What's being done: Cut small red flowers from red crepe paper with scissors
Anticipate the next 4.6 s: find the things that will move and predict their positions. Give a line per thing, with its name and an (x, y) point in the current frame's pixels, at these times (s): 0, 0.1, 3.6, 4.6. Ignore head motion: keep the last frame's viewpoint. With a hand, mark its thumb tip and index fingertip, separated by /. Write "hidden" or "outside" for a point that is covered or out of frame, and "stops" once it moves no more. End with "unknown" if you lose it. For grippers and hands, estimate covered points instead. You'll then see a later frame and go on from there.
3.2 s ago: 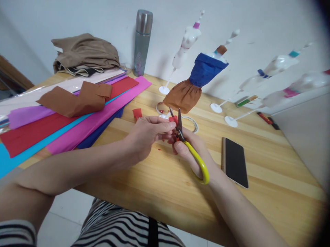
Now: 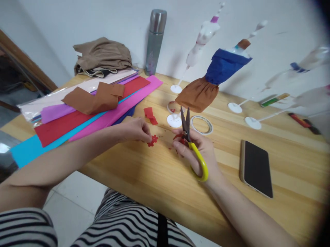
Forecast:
yellow and red handled scissors: (189, 139) (187, 140) (203, 138) (221, 132)
small red paper flower: (154, 139) (154, 139) (181, 138) (194, 132)
left hand: (153, 143)/(150, 145) (147, 140)/(144, 142) (181, 139)/(175, 139) (195, 133)/(191, 133)
right hand: (172, 142)/(171, 135) (169, 143)/(171, 136) (178, 137)/(183, 125) (194, 130)/(199, 119)

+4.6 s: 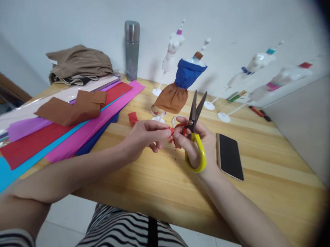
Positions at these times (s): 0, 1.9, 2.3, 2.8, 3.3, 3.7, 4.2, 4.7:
yellow and red handled scissors: (193, 131) (192, 131) (172, 139) (170, 139) stops
small red paper flower: (172, 133) (167, 136) (160, 121) (162, 124) (162, 126) stops
left hand: (172, 135)/(169, 135) (170, 138)/(162, 140) (164, 123)/(159, 128) (165, 126)/(160, 132) (165, 127)/(160, 133) (165, 128)/(160, 135) stops
right hand: (171, 131)/(175, 121) (172, 133)/(173, 123) (167, 143)/(158, 135) (163, 142)/(157, 143) stops

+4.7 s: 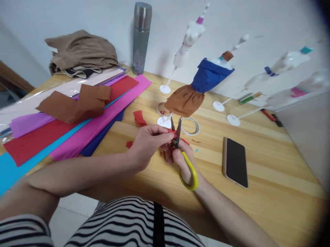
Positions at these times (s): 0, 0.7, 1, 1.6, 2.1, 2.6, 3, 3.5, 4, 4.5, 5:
yellow and red handled scissors: (177, 147) (178, 147) (178, 147) (179, 147) (181, 146) (181, 147) (182, 148) (183, 149) (184, 149) (186, 151) (187, 152)
left hand: (176, 135)/(171, 142) (175, 135)/(170, 142) (175, 134)/(170, 142) (175, 135)/(169, 140) (174, 135)/(169, 135) (174, 134)/(168, 135) (170, 133)/(165, 136) (170, 134)/(164, 136) (168, 133)/(163, 136) (166, 137)/(164, 139) (167, 139)/(163, 140)
right hand: (173, 150)/(164, 148) (171, 150)/(163, 148) (171, 151)/(163, 148) (173, 150)/(161, 146) (175, 149)/(163, 145) (176, 150)/(162, 146) (176, 150)/(164, 150) (177, 151)/(165, 153) (176, 152)/(166, 155) (174, 155)/(172, 161) (175, 158)/(178, 164)

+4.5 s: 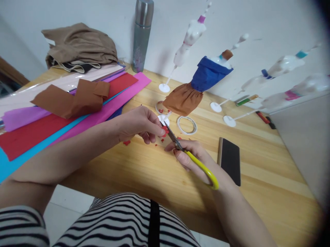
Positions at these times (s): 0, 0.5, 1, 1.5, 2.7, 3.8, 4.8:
yellow and red handled scissors: (182, 149) (183, 150) (183, 150) (191, 147) (201, 139) (206, 136) (204, 136)
small red paper flower: (164, 132) (164, 132) (164, 133) (165, 131) (176, 142) (174, 138) (176, 141)
left hand: (164, 134)/(161, 137) (164, 136)/(160, 137) (165, 136)/(161, 137) (167, 136)/(163, 135) (178, 147)/(173, 146) (172, 142)/(169, 145) (182, 150)/(174, 147)
right hand: (170, 152)/(169, 158) (171, 155)/(174, 162) (169, 157)/(172, 160) (184, 154)/(177, 154) (175, 141)/(182, 127) (181, 139)/(186, 126) (179, 139)/(185, 126)

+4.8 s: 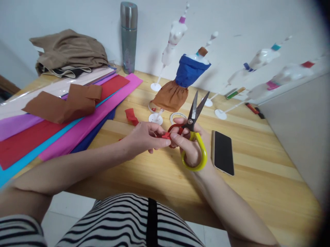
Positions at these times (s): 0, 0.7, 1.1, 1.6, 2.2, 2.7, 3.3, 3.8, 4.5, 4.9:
yellow and red handled scissors: (191, 129) (191, 129) (188, 130) (177, 141) (174, 142) (172, 142) (173, 142) stops
small red paper flower: (166, 137) (167, 137) (166, 137) (162, 123) stops
left hand: (172, 144)/(165, 142) (168, 146)/(162, 144) (168, 140)/(161, 141) (162, 126)/(156, 133) (161, 129)/(155, 135) (161, 130)/(157, 135) (162, 129)/(158, 135) (161, 128)/(157, 135) (165, 127)/(155, 135) (169, 130)/(161, 134)
right hand: (169, 134)/(174, 122) (169, 133)/(174, 122) (172, 133)/(171, 124) (177, 146)/(158, 135) (172, 149)/(157, 146) (169, 149)/(153, 141) (170, 148)/(155, 142) (170, 148)/(154, 140) (170, 145)/(155, 140) (172, 144)/(158, 143)

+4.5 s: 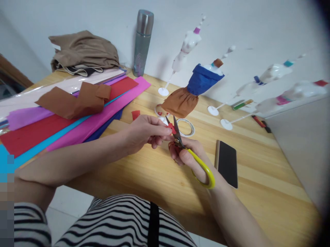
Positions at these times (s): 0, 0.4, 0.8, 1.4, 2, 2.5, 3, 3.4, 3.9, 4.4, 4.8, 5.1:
left hand: (174, 132)/(164, 138) (179, 135)/(170, 138) (177, 134)/(170, 138) (173, 127)/(169, 133) (174, 122)/(168, 134) (173, 129)/(167, 137) (175, 131)/(170, 138) (175, 133)/(170, 139) (173, 134)/(169, 141) (173, 134)/(170, 141) (174, 134)/(170, 140) (174, 133)/(167, 140)
right hand: (179, 151)/(161, 144) (181, 150)/(165, 147) (181, 150)/(166, 151) (179, 150)/(165, 148) (179, 151)/(162, 144) (179, 150)/(162, 143) (179, 150)/(162, 146) (180, 150)/(162, 145) (180, 150)/(163, 151) (180, 149)/(163, 152) (178, 148)/(169, 156) (184, 146)/(177, 156)

